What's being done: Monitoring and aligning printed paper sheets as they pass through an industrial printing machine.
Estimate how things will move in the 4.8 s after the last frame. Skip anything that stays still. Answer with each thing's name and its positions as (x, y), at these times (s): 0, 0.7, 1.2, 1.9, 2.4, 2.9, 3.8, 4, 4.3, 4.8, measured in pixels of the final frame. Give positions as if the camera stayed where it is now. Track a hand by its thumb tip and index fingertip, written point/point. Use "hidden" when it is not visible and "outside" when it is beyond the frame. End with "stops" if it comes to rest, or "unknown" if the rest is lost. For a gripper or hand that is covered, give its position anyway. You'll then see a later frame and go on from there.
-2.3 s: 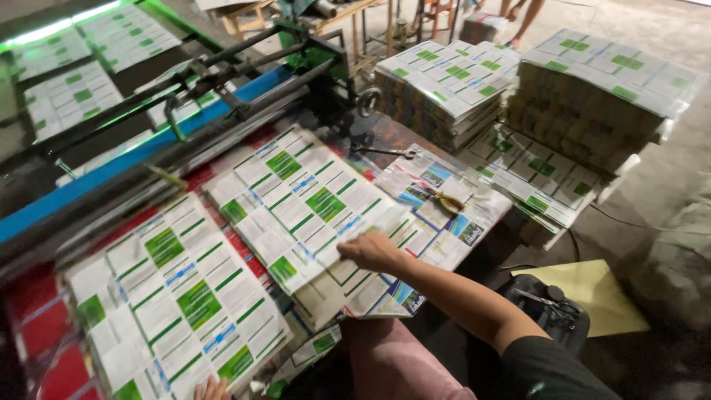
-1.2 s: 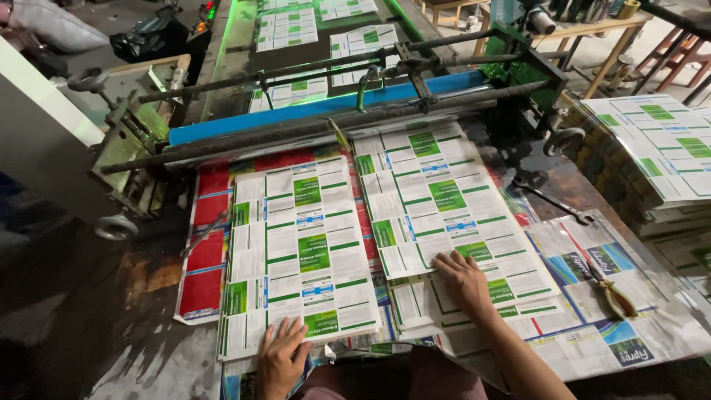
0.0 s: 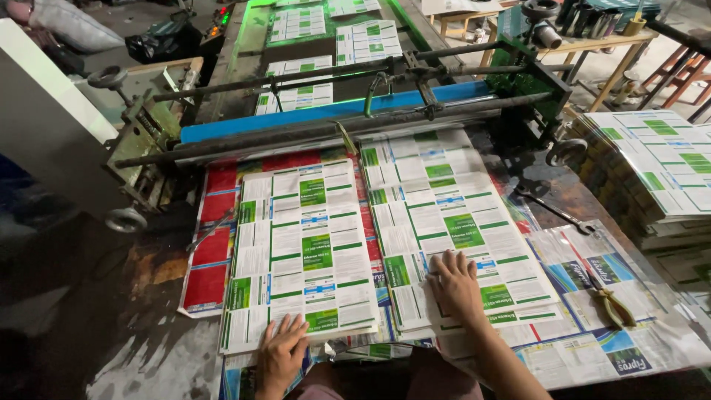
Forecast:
green and white printed sheet: (420, 161) (356, 36) (356, 36) (356, 36) hidden hidden hidden hidden hidden hidden
green and white printed sheet: (300, 251) (302, 230) (301, 204) (299, 101) (299, 101) (299, 101) hidden hidden hidden hidden
green and white printed sheet: (461, 256) (461, 256) (461, 256) (461, 256) (446, 249) (444, 234) (424, 205) (423, 202) (428, 199) (429, 190)
left hand: (309, 335)/(308, 321) (296, 310)/(306, 299) (309, 279)/(310, 262) (322, 344)/(317, 323) (315, 338)/(316, 325) (319, 331)/(315, 323) (318, 330)/(316, 322) (318, 330)/(315, 321) (317, 330)/(314, 321) (312, 340)/(312, 333)
right hand: (430, 277)/(432, 260) (430, 279)/(435, 262) (427, 279)/(432, 263) (454, 330)/(448, 299) (462, 307)/(461, 308) (462, 309)/(447, 300) (441, 288)/(433, 283) (440, 288)/(432, 280) (440, 278)/(429, 270) (436, 262)/(424, 240)

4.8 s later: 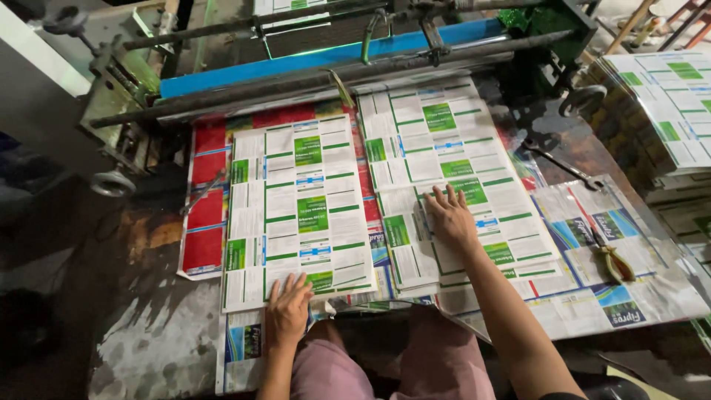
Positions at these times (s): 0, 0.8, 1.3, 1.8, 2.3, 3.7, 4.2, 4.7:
green and white printed sheet: (428, 139) (363, 23) (363, 23) (363, 23) (363, 23) hidden hidden hidden
green and white printed sheet: (297, 211) (293, 182) (291, 163) (274, 39) (274, 39) (274, 39) hidden hidden
green and white printed sheet: (467, 233) (467, 233) (467, 233) (467, 233) (451, 188) (413, 164) outside outside
green and white printed sheet: hidden hidden (259, 265) (259, 265) (259, 265) (259, 265) (282, 175) (278, 23)
left hand: (312, 291)/(312, 284) (303, 264)/(313, 251) (312, 245)/(312, 227) (320, 294)/(316, 272) (313, 285)/(310, 277) (304, 298)/(313, 280) (301, 235)/(307, 223) (320, 293)/(314, 270)
right hand: (436, 214)/(424, 192) (435, 212)/(430, 194) (439, 233)/(428, 224) (443, 276)/(439, 259) (448, 271)/(436, 255) (432, 208)/(429, 201) (431, 209)/(427, 203) (443, 279)/(440, 253)

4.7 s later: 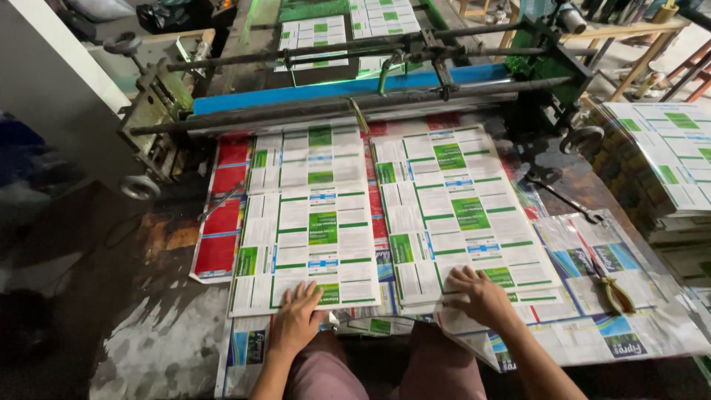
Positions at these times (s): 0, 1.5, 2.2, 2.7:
green and white printed sheet: (461, 213) (440, 178) (440, 179) (435, 171)
left hand: (327, 309)/(322, 286) (313, 301)/(319, 304) (317, 303)/(318, 297) (327, 277)/(324, 283)
right hand: (447, 303)/(444, 278) (447, 249)/(430, 239) (444, 251)/(431, 239) (438, 245)/(431, 241)

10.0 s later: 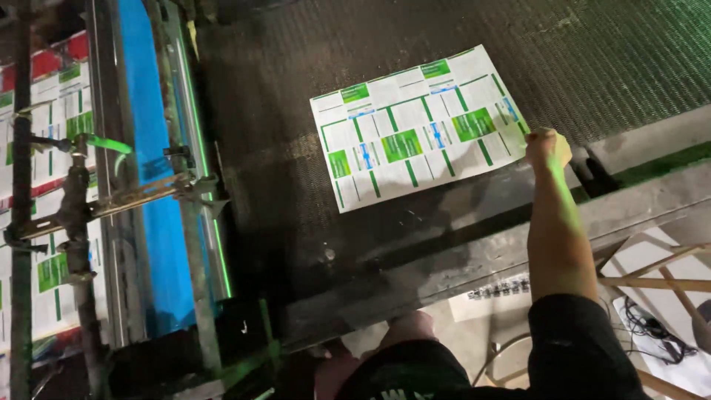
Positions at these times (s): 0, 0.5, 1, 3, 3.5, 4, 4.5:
green and white printed sheet: (420, 128) (462, 119) (462, 119) hidden hidden hidden hidden
right hand: (529, 135)/(533, 138) (523, 189)/(539, 179) (504, 251)/(518, 245) unknown

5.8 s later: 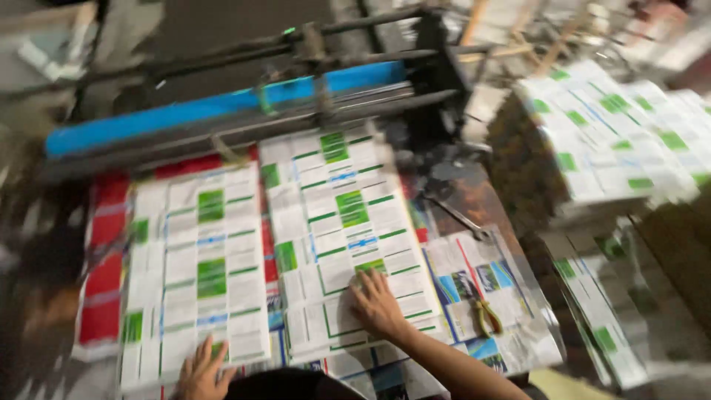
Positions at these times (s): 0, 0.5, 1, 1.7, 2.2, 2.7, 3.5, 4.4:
green and white printed sheet: (339, 211) (354, 199) (303, 210) (224, 182) (56, 87) (56, 87) (56, 87) hidden
green and white printed sheet: (198, 278) (198, 278) (198, 278) (198, 278) (186, 267) (179, 247) (172, 184) (172, 184)
green and white printed sheet: hidden hidden hidden (160, 284) (160, 284) (160, 284) (160, 284) (150, 271)
right hand: (350, 307)/(350, 282) (351, 297)/(367, 268) (333, 286)/(343, 264) (318, 256)/(327, 233) (317, 256)/(324, 236) (325, 302)/(324, 280) (337, 333)/(334, 307) (339, 308)/(329, 304)

